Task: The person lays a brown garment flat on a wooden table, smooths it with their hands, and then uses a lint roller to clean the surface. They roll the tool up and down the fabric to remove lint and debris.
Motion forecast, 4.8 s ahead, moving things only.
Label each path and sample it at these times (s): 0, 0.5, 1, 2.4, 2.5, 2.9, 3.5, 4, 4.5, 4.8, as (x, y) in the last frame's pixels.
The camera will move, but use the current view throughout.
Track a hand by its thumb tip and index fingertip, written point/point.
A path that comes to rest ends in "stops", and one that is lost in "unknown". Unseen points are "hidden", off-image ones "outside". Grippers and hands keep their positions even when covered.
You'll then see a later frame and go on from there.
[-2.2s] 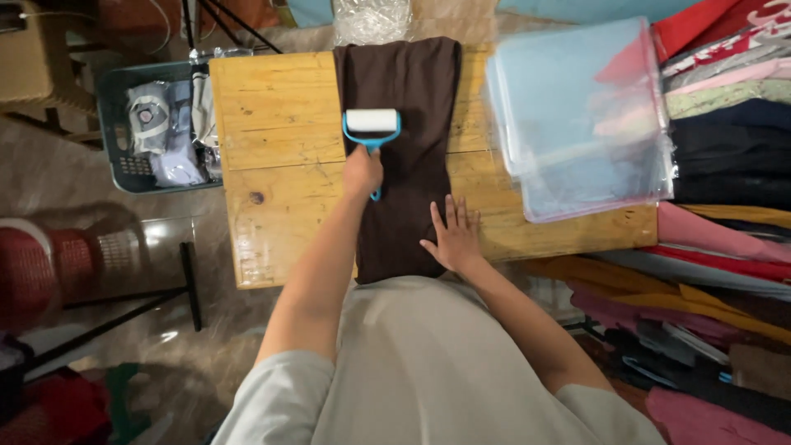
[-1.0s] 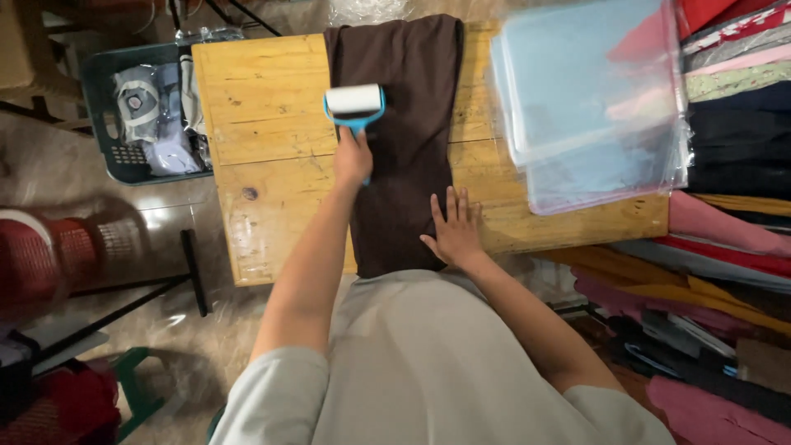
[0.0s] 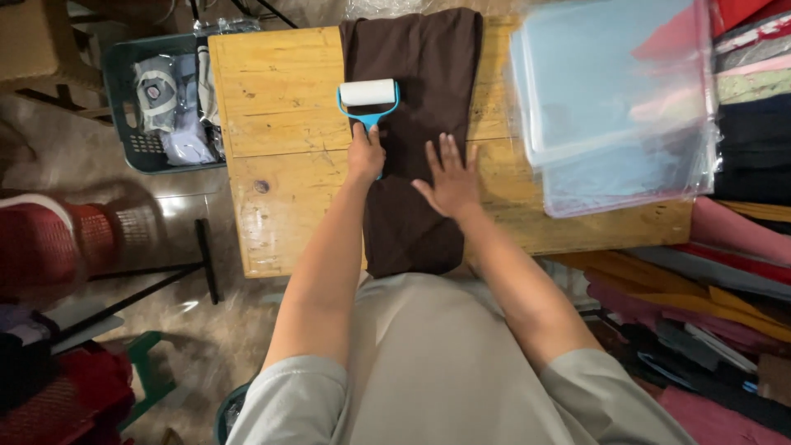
blue lint roller with white roll: (368, 109) (396, 176) (430, 162) (433, 103) (434, 117) (442, 192) (444, 147) (457, 173) (461, 173) (467, 171)
brown trousers: (412, 141) (412, 141) (412, 141) (415, 141) (415, 144) (416, 145) (412, 160) (412, 160) (413, 158) (415, 155)
left hand: (372, 126)/(369, 134) (401, 188)/(397, 195) (373, 254)/(360, 267) (387, 187)/(374, 184) (379, 203)/(373, 204) (382, 229)/(385, 230) (385, 240)/(371, 234) (392, 260)/(387, 259) (408, 258)/(404, 252) (401, 256)/(390, 261)
right hand: (412, 181)/(426, 144) (404, 229)/(415, 181) (429, 201)/(442, 161) (431, 141)/(449, 98) (434, 154)/(453, 120) (438, 224)/(452, 204) (446, 177)/(470, 150) (452, 197)/(472, 186) (459, 197)/(470, 196) (463, 196)/(478, 191)

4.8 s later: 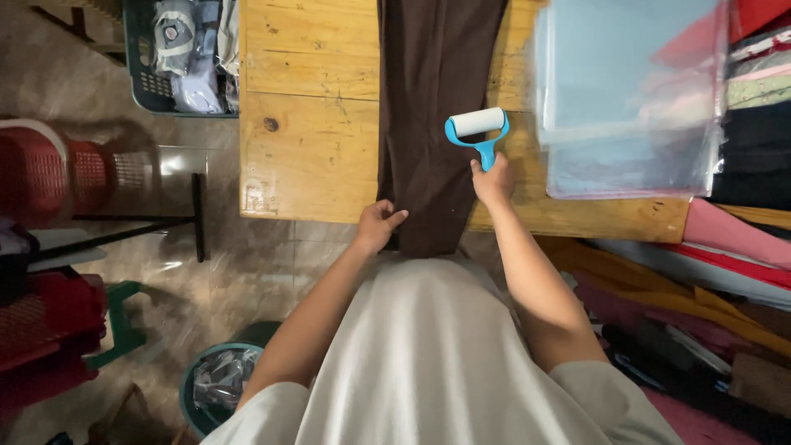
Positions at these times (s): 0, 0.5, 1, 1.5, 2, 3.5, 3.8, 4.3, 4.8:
blue lint roller with white roll: (480, 138) (468, 157) (454, 175) (462, 183) (480, 181) (488, 161) (494, 167) (454, 136) (455, 123)
brown trousers: (431, 114) (430, 115) (430, 116) (430, 116) (433, 116) (437, 98) stops
left hand: (403, 213)/(392, 216) (385, 213)/(380, 213) (384, 211)/(383, 208) (386, 211)/(388, 206) (400, 218)/(394, 215) (408, 175)/(396, 185) (400, 189)/(392, 199) stops
right hand: (472, 163)/(488, 161) (453, 178)/(461, 178) (448, 200)/(455, 202) (453, 210)/(458, 211) (462, 206)/(466, 197) (463, 184)/(474, 187) (476, 188)/(486, 187) (452, 156)/(464, 151) (449, 150)/(460, 152)

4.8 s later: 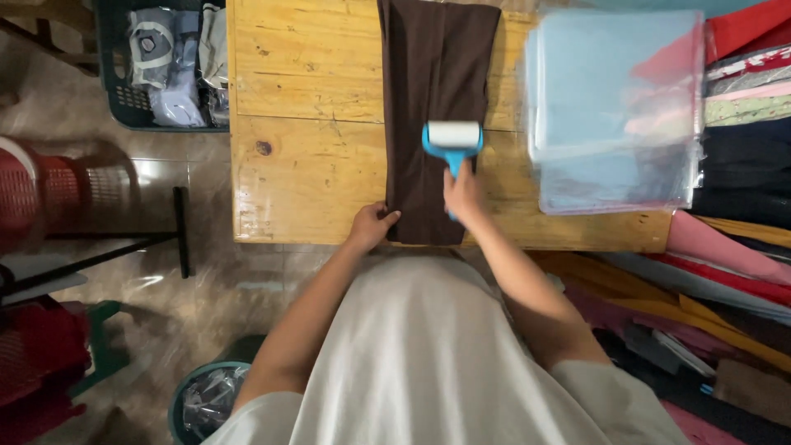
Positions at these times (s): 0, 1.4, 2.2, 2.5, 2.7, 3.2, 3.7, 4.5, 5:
blue lint roller with white roll: (454, 151) (410, 175) (480, 195) (519, 173) (524, 177) stops
brown trousers: (435, 119) (435, 119) (435, 119) (435, 119) (435, 119) (433, 131) stops
left hand: (401, 214)/(393, 218) (392, 233)/(384, 234) (392, 201)/(382, 195) (393, 213)/(377, 186) (399, 214)/(395, 177) (399, 215)/(402, 193) (383, 239)/(396, 217) (414, 275)/(408, 241) (416, 235)/(382, 251)
right hand: (446, 174)/(457, 175) (403, 197)/(415, 196) (477, 224)/(484, 224) (506, 193)/(523, 191) (494, 215)/(516, 189) (449, 218)/(433, 186) (447, 238)/(439, 221) (453, 220)/(448, 202) (457, 208)/(457, 190)

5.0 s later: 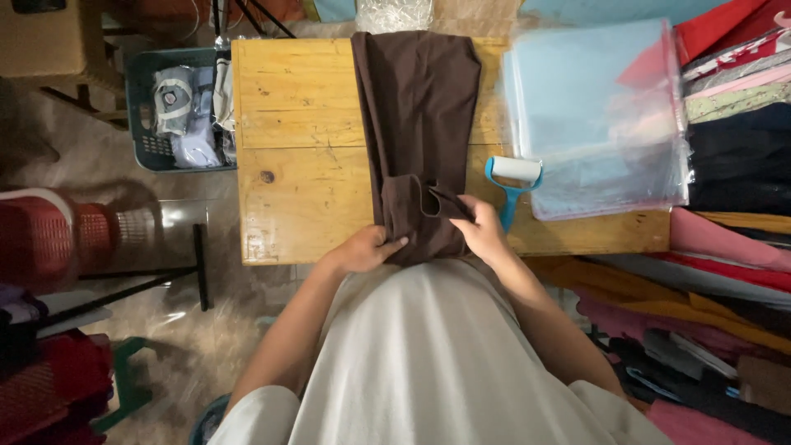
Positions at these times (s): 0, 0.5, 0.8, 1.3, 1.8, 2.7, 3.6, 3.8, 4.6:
brown trousers: (418, 146) (411, 138) (418, 157) (416, 164) (405, 156) (406, 137) (403, 138) (403, 136) (403, 123)
left hand: (405, 242)/(375, 259) (379, 262)/(396, 224) (389, 247)/(405, 233) (386, 254)/(387, 241) (390, 269)/(395, 262) (375, 196)/(377, 194) (372, 147)/(356, 124) (372, 161)/(347, 137) (377, 153)/(351, 126)
right hand: (443, 214)/(443, 198) (442, 200)/(443, 209) (458, 272)/(449, 265) (459, 294)/(449, 289) (443, 184)/(442, 149) (429, 152)/(436, 149) (429, 144)/(435, 136) (431, 157)/(444, 145) (431, 133)/(445, 120)

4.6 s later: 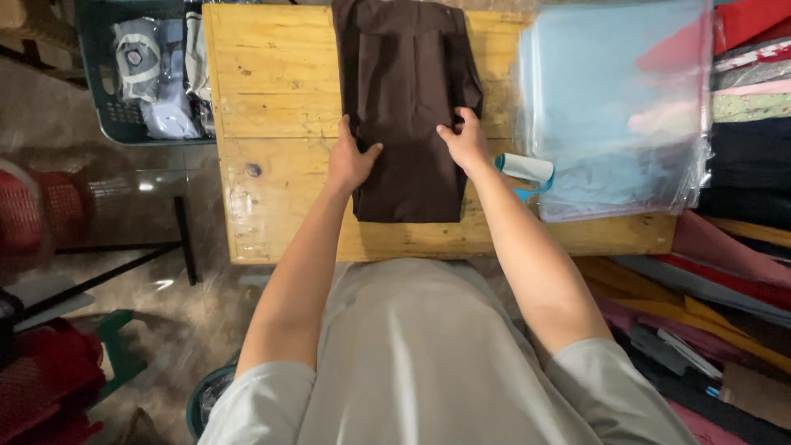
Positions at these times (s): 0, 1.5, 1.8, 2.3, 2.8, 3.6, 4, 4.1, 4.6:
blue lint roller with white roll: (524, 184) (524, 184) (524, 184) (524, 184) (525, 188) (408, 157) (403, 165) (402, 194) (388, 154)
left hand: (379, 148)/(349, 116) (365, 220)/(359, 206) (363, 218)/(361, 216) (395, 214)/(390, 184) (385, 227)/(365, 194) (393, 235)/(366, 182) (382, 243)/(361, 186) (377, 248)/(360, 188) (373, 234)/(361, 188)
right hand: (438, 124)/(454, 108) (449, 183)/(450, 175) (450, 179)/(448, 152) (401, 211)/(412, 175) (497, 210)/(545, 189) (403, 178)/(414, 169) (399, 185)/(411, 177) (400, 212)/(411, 204) (384, 180)/(395, 178)

